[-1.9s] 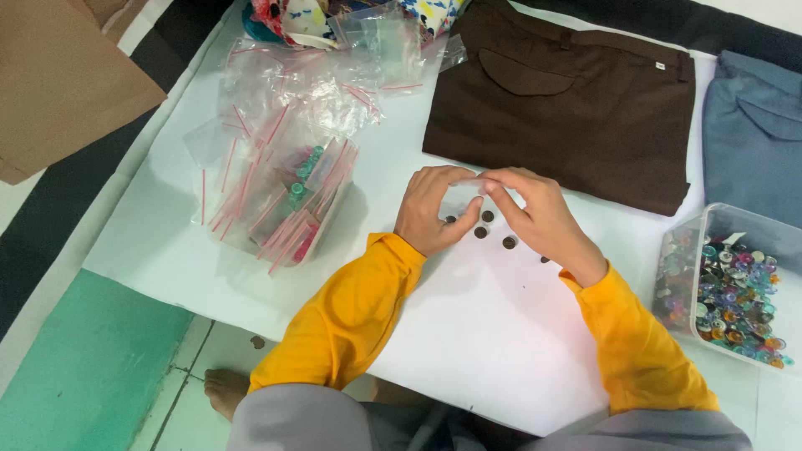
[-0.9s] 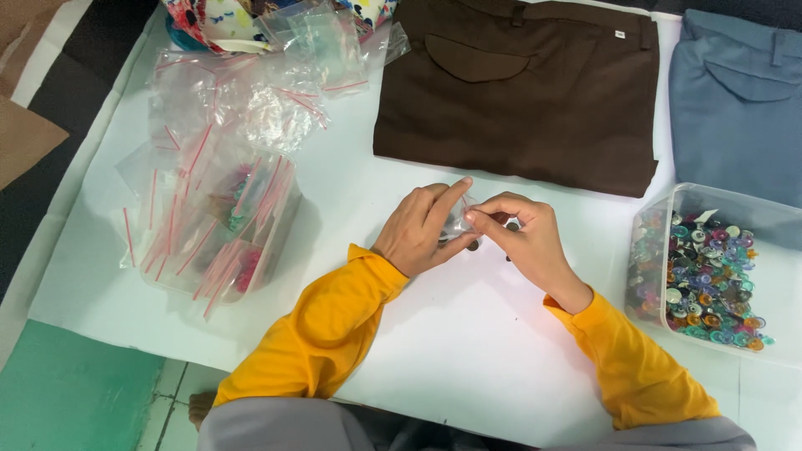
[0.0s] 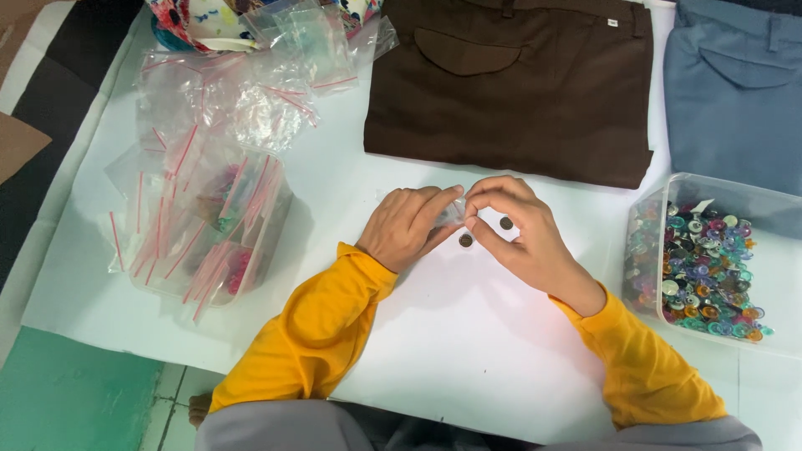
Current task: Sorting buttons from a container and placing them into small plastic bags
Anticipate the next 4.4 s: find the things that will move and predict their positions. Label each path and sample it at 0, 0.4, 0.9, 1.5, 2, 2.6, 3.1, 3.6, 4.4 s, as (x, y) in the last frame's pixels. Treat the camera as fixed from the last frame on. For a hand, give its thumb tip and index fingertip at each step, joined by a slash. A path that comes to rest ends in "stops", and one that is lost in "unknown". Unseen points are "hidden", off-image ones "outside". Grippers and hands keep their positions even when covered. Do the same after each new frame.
small clear zip bag: (451, 212) (454, 220) (445, 214) (409, 188) (392, 168) (417, 235) (420, 245) (469, 212) (546, 173)
dark round button: (405, 229) (405, 229) (405, 229) (405, 229) (424, 220) (464, 202) hidden hidden (520, 216)
dark round button: hidden hidden hidden hidden hidden (472, 198) hidden hidden (536, 213)
left hand: (457, 220)/(458, 190) (461, 228)/(462, 193) (458, 221)/(452, 178) (424, 199)/(418, 144) (406, 181)/(407, 134) (413, 203)/(473, 216) (413, 194)/(469, 238) (456, 232)/(477, 191) (407, 176)/(427, 170)
right hand: (471, 221)/(469, 222) (459, 239)/(448, 225) (459, 225)/(446, 208) (448, 229)/(441, 210) (410, 247)/(396, 240) (462, 212)/(460, 191) (446, 231)/(438, 212) (485, 210)/(493, 203) (579, 162)/(576, 173)

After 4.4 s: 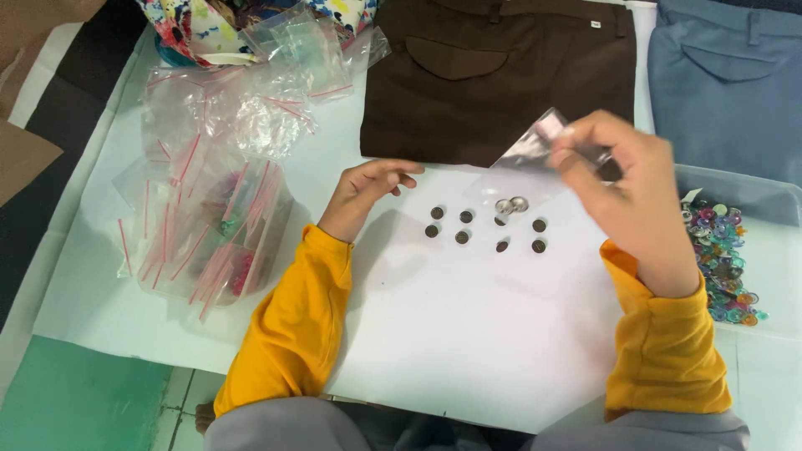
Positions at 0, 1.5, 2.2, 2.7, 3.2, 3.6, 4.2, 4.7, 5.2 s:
small clear zip bag: (526, 165) (381, 189) (423, 241) (421, 222) (405, 201) (425, 228) (425, 241) (433, 230) (434, 183)
dark round button: (504, 207) (388, 223) hidden hidden hidden hidden hidden hidden hidden
dark round button: (519, 204) (397, 216) hidden hidden hidden hidden hidden hidden hidden
dark round button: (437, 213) hidden (457, 207) hidden hidden hidden hidden hidden hidden
dark round button: (431, 231) hidden (445, 205) hidden hidden hidden hidden hidden hidden
dark round button: (466, 217) (466, 217) (466, 217) (466, 217) (476, 199) (486, 179) hidden hidden hidden
dark round button: (461, 237) (461, 237) (461, 237) (461, 237) (470, 214) (480, 190) (457, 210) hidden hidden
left hand: (397, 175)/(417, 169) (346, 149)/(414, 156) (417, 209)/(466, 224) (397, 184)/(457, 202) (377, 162)/(436, 173) (410, 198)/(463, 211) (418, 209)/(458, 227) (410, 195)/(471, 212) (408, 144)/(466, 154)
right hand: (557, 154)/(554, 164) (434, 237)/(429, 233) (450, 215)/(436, 187) (477, 181)/(465, 174) (464, 238)/(460, 236) (476, 198)/(477, 180) (452, 221)/(442, 202) (501, 193)/(491, 175) (503, 250)/(492, 234)

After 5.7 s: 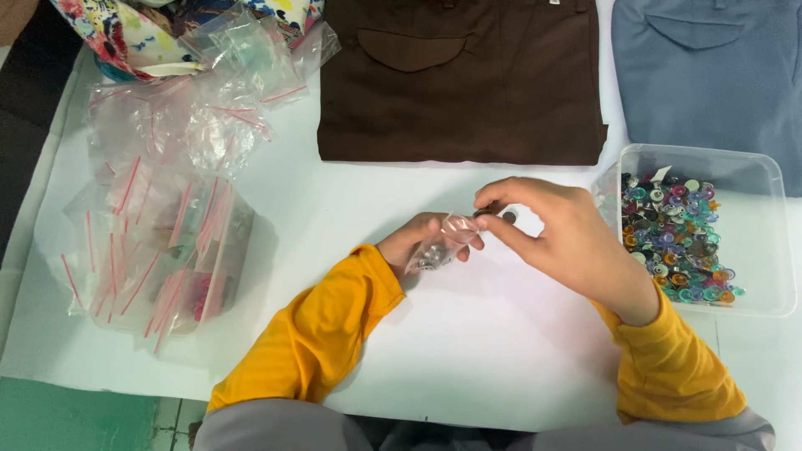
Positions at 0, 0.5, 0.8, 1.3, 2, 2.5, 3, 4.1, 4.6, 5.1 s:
small clear zip bag: (441, 243) (435, 228) (426, 215) (437, 229) (433, 231) (456, 180) (450, 189) (456, 185) (470, 182) (483, 193)
dark round button: (509, 217) (509, 217) (506, 210) (501, 195) hidden hidden hidden hidden hidden hidden
dark round button: (506, 241) (506, 241) (502, 226) (493, 198) hidden hidden hidden hidden hidden hidden
left hand: (436, 220)/(478, 229) (420, 193)/(475, 206) (400, 172)/(459, 183) (419, 197)/(472, 206) (411, 192)/(469, 215) (451, 197)/(452, 185) (460, 210)/(448, 191) (447, 197)/(446, 189) (456, 216)/(451, 196) (458, 216)/(453, 196)
right hand: (484, 218)/(477, 206) (498, 215)/(493, 191) (514, 246)/(500, 228) (495, 200)/(490, 193) (454, 218)/(463, 165) (472, 173)/(472, 172) (463, 193)/(461, 187) (455, 205)/(454, 195) (468, 194)/(465, 184) (462, 195)/(462, 193)

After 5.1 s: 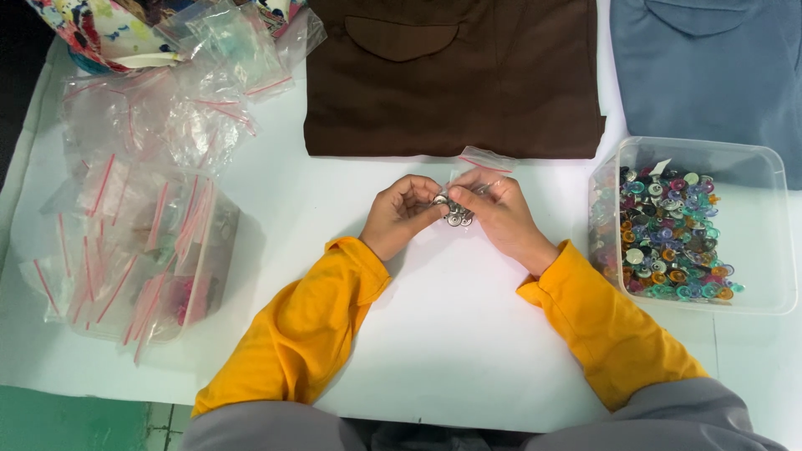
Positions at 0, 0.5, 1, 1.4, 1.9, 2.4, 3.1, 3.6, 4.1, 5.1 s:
small clear zip bag: (471, 188) (476, 181) (469, 184) (466, 198) (459, 189) (438, 175) (442, 177) (446, 181) (450, 184) (472, 181)
left hand: (447, 212)/(441, 191) (452, 218)/(445, 197) (449, 219)/(444, 195) (449, 215)/(446, 201) (436, 197)/(440, 204) (433, 197)/(429, 192) (448, 213)/(440, 192) (450, 217)/(440, 195) (453, 207)/(440, 209) (451, 215)/(443, 188)
right hand: (449, 191)/(449, 189) (457, 185)/(457, 178) (453, 197)/(455, 180) (454, 207)/(449, 181) (450, 202)/(449, 182) (454, 196)/(456, 172) (451, 206)/(449, 194) (452, 192)/(448, 190) (450, 199)/(451, 187) (457, 191)/(458, 172)

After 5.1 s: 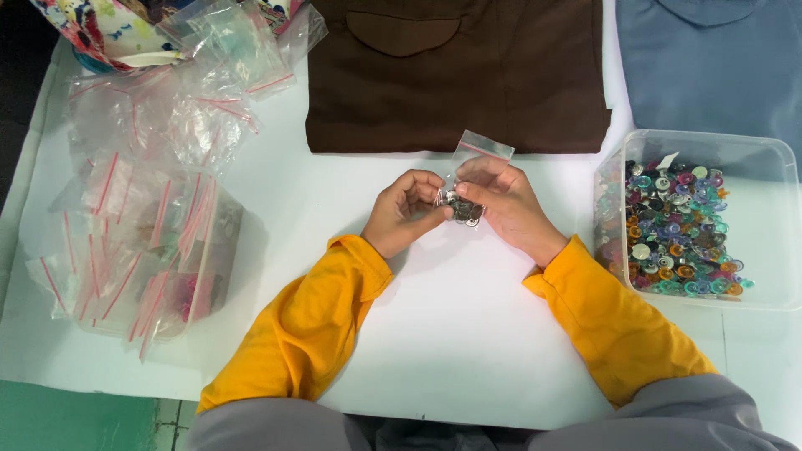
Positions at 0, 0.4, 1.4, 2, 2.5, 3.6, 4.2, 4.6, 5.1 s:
small clear zip bag: (472, 179) (471, 181) (474, 186) (463, 190) (466, 186) (447, 213) (445, 220) (443, 230) (434, 223)
left hand: (452, 213)/(443, 186) (444, 213)/(434, 179) (451, 207)/(434, 178) (439, 205)/(435, 173) (443, 204)/(447, 188) (426, 185)/(424, 195) (435, 192)/(431, 195) (439, 197)/(435, 200) (421, 190)/(415, 184)
right hand: (457, 189)/(458, 170) (453, 193)/(455, 175) (453, 191)/(456, 182) (452, 188)/(452, 180) (466, 173)/(462, 165) (467, 177)/(465, 182) (453, 190)/(460, 193) (443, 199)/(446, 198) (447, 196)/(446, 200)

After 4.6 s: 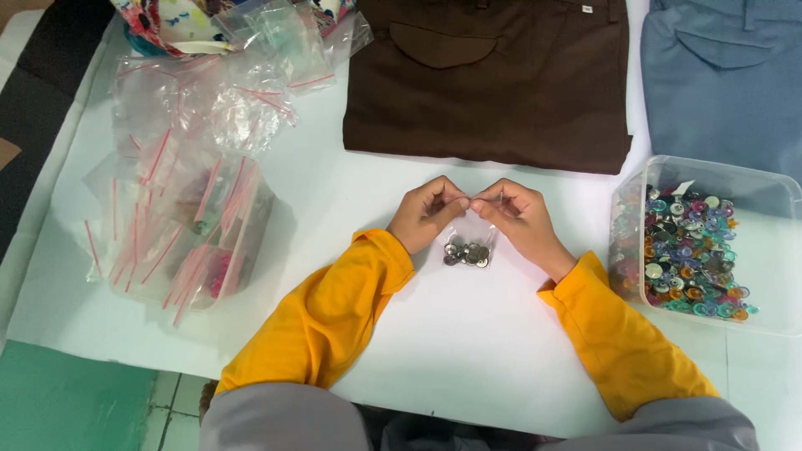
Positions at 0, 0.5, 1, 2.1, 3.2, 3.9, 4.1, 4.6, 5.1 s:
small clear zip bag: (470, 233) (461, 226) (458, 240) (474, 206) (431, 242) (368, 288) (379, 298) (386, 294) (389, 296)
clear tub of bagged buttons: (188, 233) (188, 233) (188, 233) (231, 220) (360, 286) (356, 284) (359, 282) (370, 281) (359, 288)
left hand: (468, 202)/(464, 204) (452, 194)/(446, 188) (441, 212)/(439, 215) (281, 271)/(284, 254) (349, 334)/(335, 324) (330, 337)/(326, 316) (335, 335)/(330, 312) (347, 329)/(340, 309) (342, 340)/(329, 297)
right hand: (474, 204)/(476, 203) (477, 201)/(475, 205) (475, 205)/(470, 219) (462, 246)/(460, 230) (425, 273)/(406, 207) (383, 285)/(377, 281) (403, 300)/(396, 286) (407, 294)/(402, 291) (393, 309)/(379, 288)

